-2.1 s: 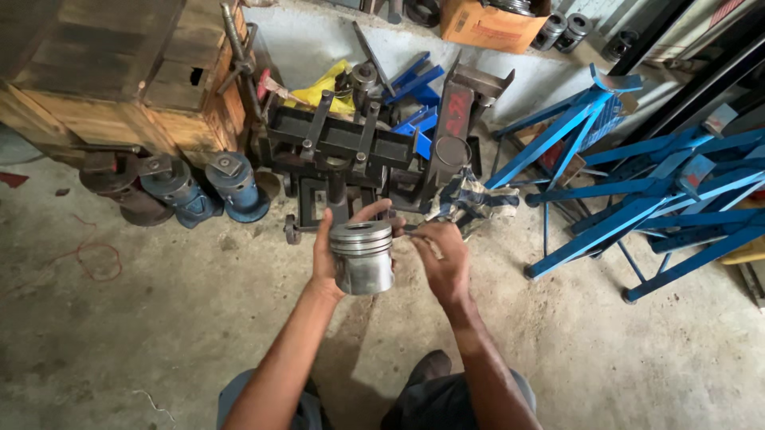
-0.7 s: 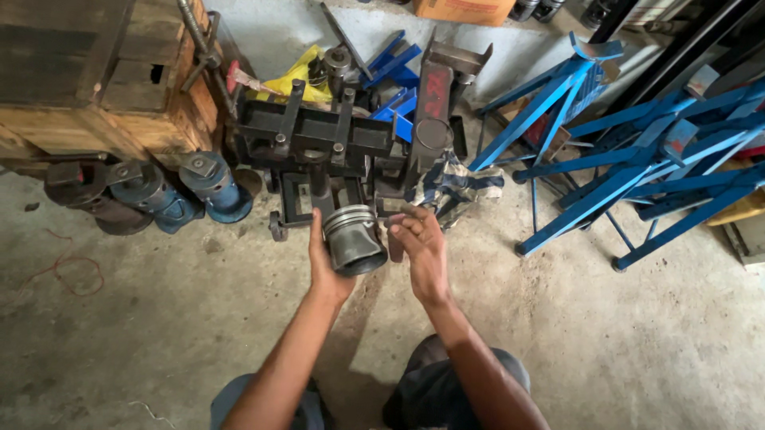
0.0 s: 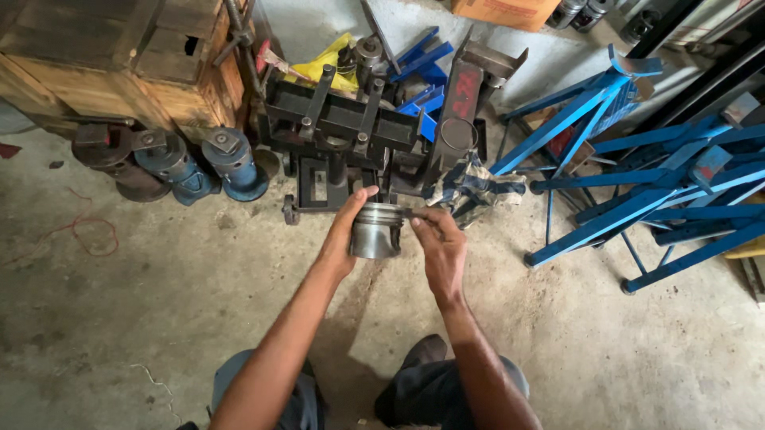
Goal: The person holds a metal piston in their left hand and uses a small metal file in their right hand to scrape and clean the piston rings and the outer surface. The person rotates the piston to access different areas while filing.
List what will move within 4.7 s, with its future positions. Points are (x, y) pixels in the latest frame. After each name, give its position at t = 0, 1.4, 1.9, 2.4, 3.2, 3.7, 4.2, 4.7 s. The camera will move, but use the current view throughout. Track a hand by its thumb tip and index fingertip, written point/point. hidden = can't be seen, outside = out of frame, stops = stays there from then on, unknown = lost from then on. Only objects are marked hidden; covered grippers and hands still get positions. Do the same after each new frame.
left hand: (360, 193)/(376, 189) (364, 202)/(375, 196) (364, 198)/(379, 196) (368, 195)/(381, 189) (384, 200)/(379, 183) (383, 202)/(376, 188) (379, 200)/(374, 191) (373, 198)/(376, 190)

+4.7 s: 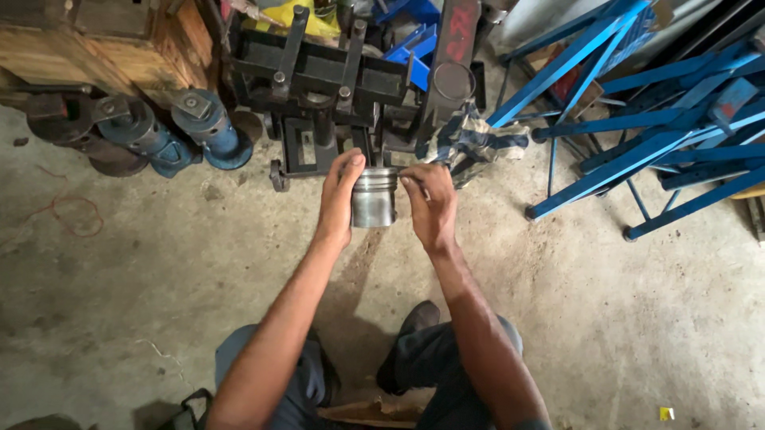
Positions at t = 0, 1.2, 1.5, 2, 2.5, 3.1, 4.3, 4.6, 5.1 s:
silver metal piston: (374, 197) (374, 199) (373, 197) (373, 198) (370, 196) (369, 199) (350, 212) (353, 213) (374, 213)
small flat reddish-brown file: (402, 176) (396, 179) (405, 176) (399, 178) (399, 175) (404, 179) (411, 168) (422, 188) (414, 171)
left hand: (356, 159)/(361, 150) (359, 159)/(363, 152) (353, 159)/(365, 151) (354, 161)/(368, 153) (350, 154)/(373, 154) (336, 153)/(365, 152) (306, 152)/(374, 152) (312, 152)/(378, 152) (345, 155)/(391, 160)
right hand: (405, 181)/(404, 173) (401, 184)/(399, 177) (407, 179)/(408, 171) (403, 182)/(403, 175) (402, 180)/(403, 173) (406, 184)/(408, 175) (417, 173)/(419, 162) (423, 170)/(432, 161) (424, 171)/(423, 160)

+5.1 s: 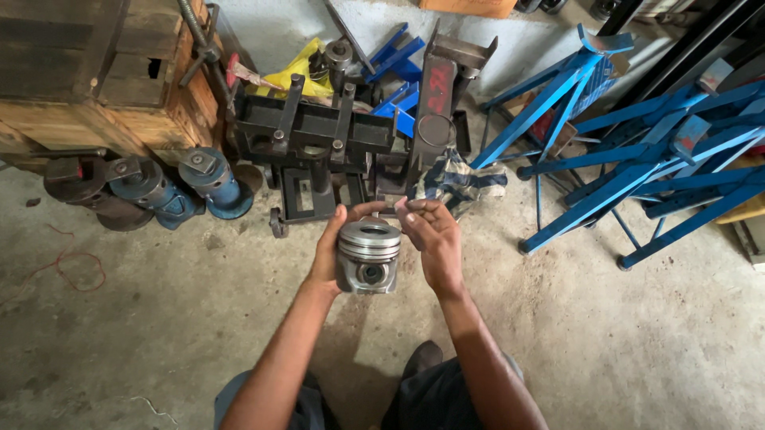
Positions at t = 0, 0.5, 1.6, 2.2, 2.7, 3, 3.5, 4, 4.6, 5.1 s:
silver metal piston: (368, 256) (364, 242) (378, 234) (376, 234) (387, 235) (392, 243) (394, 258) (374, 247) stops
small flat reddish-brown file: (404, 215) (393, 217) (400, 220) (402, 218) (417, 219) (420, 216) (408, 219) (374, 239) stops
left hand: (339, 204)/(382, 205) (325, 202)/(362, 196) (384, 236)/(348, 192) (386, 238)/(348, 193) (386, 238)/(352, 198) (351, 223)/(370, 212) (378, 226)/(396, 236) (363, 220)/(367, 228) (364, 218)/(368, 231) (366, 218)/(371, 233)
right hand: (413, 215)/(412, 204) (399, 229)/(396, 215) (408, 226)/(401, 214) (411, 224)/(403, 213) (421, 217)/(418, 207) (429, 215)/(427, 204) (412, 216)/(408, 208) (385, 243)/(371, 237) (387, 242)/(372, 240) (382, 235)/(368, 237)

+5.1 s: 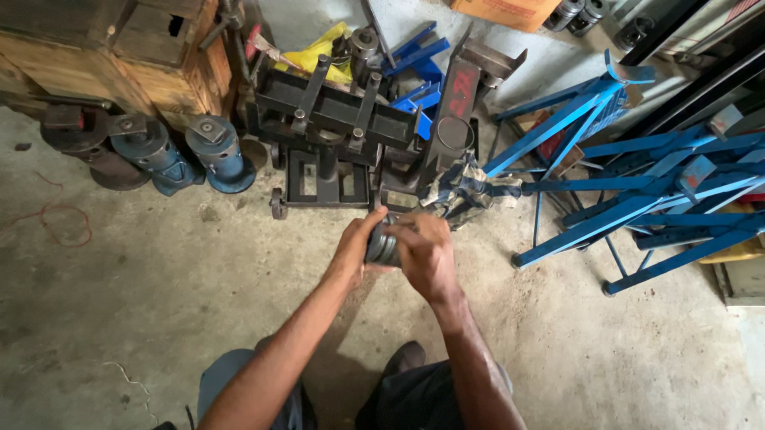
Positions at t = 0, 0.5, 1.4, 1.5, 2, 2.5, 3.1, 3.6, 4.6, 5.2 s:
silver metal piston: (385, 242) (381, 240) (380, 210) (378, 209) (374, 207) (375, 207) (374, 204) (381, 206) stops
left hand: (380, 210)/(380, 225) (376, 209)/(382, 224) (353, 209)/(355, 199) (351, 208)/(353, 197) (352, 208)/(347, 197) (361, 212)/(351, 195) (360, 208)/(348, 191) (343, 196)/(364, 195) (347, 201)/(379, 209) (348, 200)/(376, 211)
right hand: (397, 228)/(384, 228) (397, 242)/(383, 234) (380, 237)/(387, 227) stops

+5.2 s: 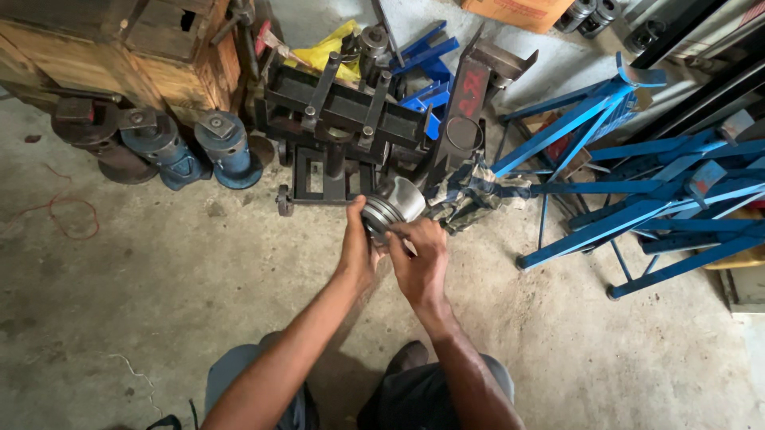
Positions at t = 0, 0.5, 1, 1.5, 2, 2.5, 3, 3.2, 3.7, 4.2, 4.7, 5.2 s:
silver metal piston: (392, 209) (390, 209) (388, 209) (384, 205) (386, 204) (387, 202) (392, 203) (393, 201) (399, 196) (377, 202) stops
small flat reddish-brown file: (403, 241) (403, 241) (404, 242) (404, 241) (405, 240) (406, 238) (402, 237) (408, 237) (421, 219) (410, 221) (404, 224) (397, 227)
left hand: (357, 198)/(384, 209) (353, 200)/(382, 210) (356, 199)/(378, 207) (351, 199)/(368, 201) (355, 199)/(368, 202) (362, 200)/(365, 195) (366, 201)/(369, 198) (363, 198)/(370, 196) (368, 196)/(383, 192) (357, 195)/(371, 189) (360, 199)/(367, 187) (367, 201)/(361, 187)
right hand: (389, 236)/(393, 230) (393, 235)/(395, 229) (393, 237)/(395, 230) (394, 238)/(396, 231) (394, 236)/(396, 231) (395, 236)/(398, 229) (392, 237)/(393, 229) (398, 235)/(402, 228) (425, 219)/(426, 214) (411, 228)/(412, 216) (414, 229)/(407, 223) (403, 235)/(399, 227)

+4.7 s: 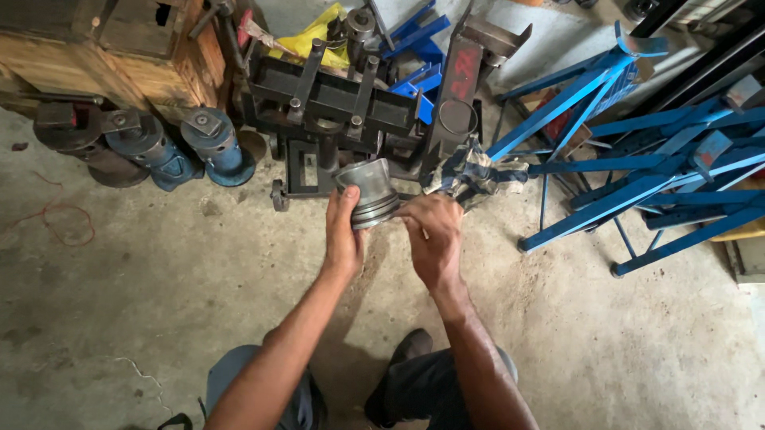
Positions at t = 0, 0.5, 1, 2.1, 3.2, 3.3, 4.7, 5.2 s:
silver metal piston: (368, 193) (363, 192) (363, 192) (364, 191) (361, 192) (360, 193) (360, 190) (390, 195)
small flat reddish-brown file: (397, 214) (389, 217) (392, 211) (375, 220) (383, 215) (379, 218) (403, 206) (409, 231)
left hand: (350, 190)/(358, 177) (357, 192)/(351, 177) (358, 190)/(349, 179) (350, 187)/(349, 181) (345, 188)/(346, 181) (352, 189)/(345, 178) (345, 190)/(343, 169) (356, 186)/(370, 178)
right hand: (407, 218)/(400, 213) (396, 225)/(391, 217) (399, 215)/(395, 207) (392, 217)/(385, 213) (396, 215)/(390, 209) (389, 225)/(382, 219) (405, 208)/(403, 200) (432, 204)/(424, 199)

